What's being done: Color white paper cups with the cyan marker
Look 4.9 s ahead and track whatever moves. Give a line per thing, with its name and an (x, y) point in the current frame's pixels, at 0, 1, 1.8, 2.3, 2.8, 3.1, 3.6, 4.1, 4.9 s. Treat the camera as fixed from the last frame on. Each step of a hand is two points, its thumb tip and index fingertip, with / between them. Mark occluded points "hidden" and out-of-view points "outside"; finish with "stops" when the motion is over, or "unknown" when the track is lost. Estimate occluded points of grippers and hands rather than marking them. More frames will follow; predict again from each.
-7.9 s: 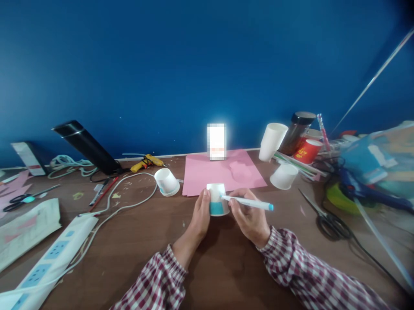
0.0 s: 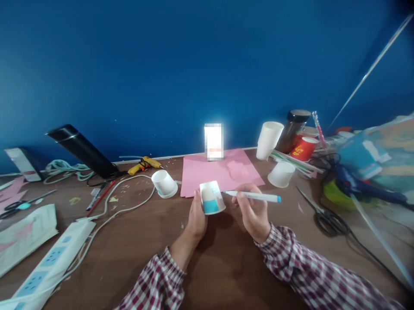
white paper cup with cyan patches: (212, 198) (215, 193) (216, 194) (217, 194) stops
cyan marker with white barrel: (254, 195) (251, 202) (241, 205) (247, 200) stops
left hand: (199, 191)/(210, 190) (209, 192)/(214, 186) (214, 196)/(214, 186) (214, 194)/(216, 187) (217, 196)/(217, 186) stops
right hand: (239, 191)/(238, 193) (235, 195)/(234, 190) (228, 201)/(225, 197) (231, 196)/(230, 192) stops

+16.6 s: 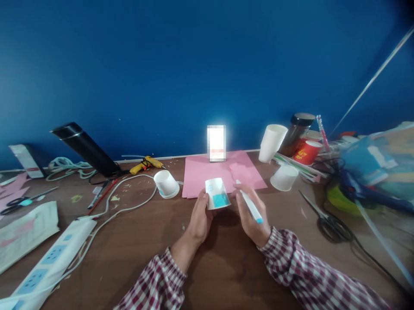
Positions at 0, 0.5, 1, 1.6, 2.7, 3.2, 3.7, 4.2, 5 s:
white paper cup with cyan patches: (217, 194) (212, 193) (222, 202) (216, 197) (215, 195) (227, 182) (219, 189) (220, 189) (217, 186)
cyan marker with white barrel: (250, 203) (238, 207) (245, 204) (242, 210) (240, 201) (247, 191) (238, 196) stops
left hand: (208, 193)/(217, 186) (200, 189)/(219, 188) (207, 194)/(219, 187) (224, 203)/(226, 203) (226, 206)/(225, 203) (215, 194)/(216, 195) (207, 192)/(215, 191) stops
right hand: (239, 195)/(235, 187) (223, 207)/(227, 191) (235, 202)/(235, 187) (231, 207)/(229, 197) (221, 215)/(233, 183) (229, 197)/(243, 173) (225, 203)/(234, 179) stops

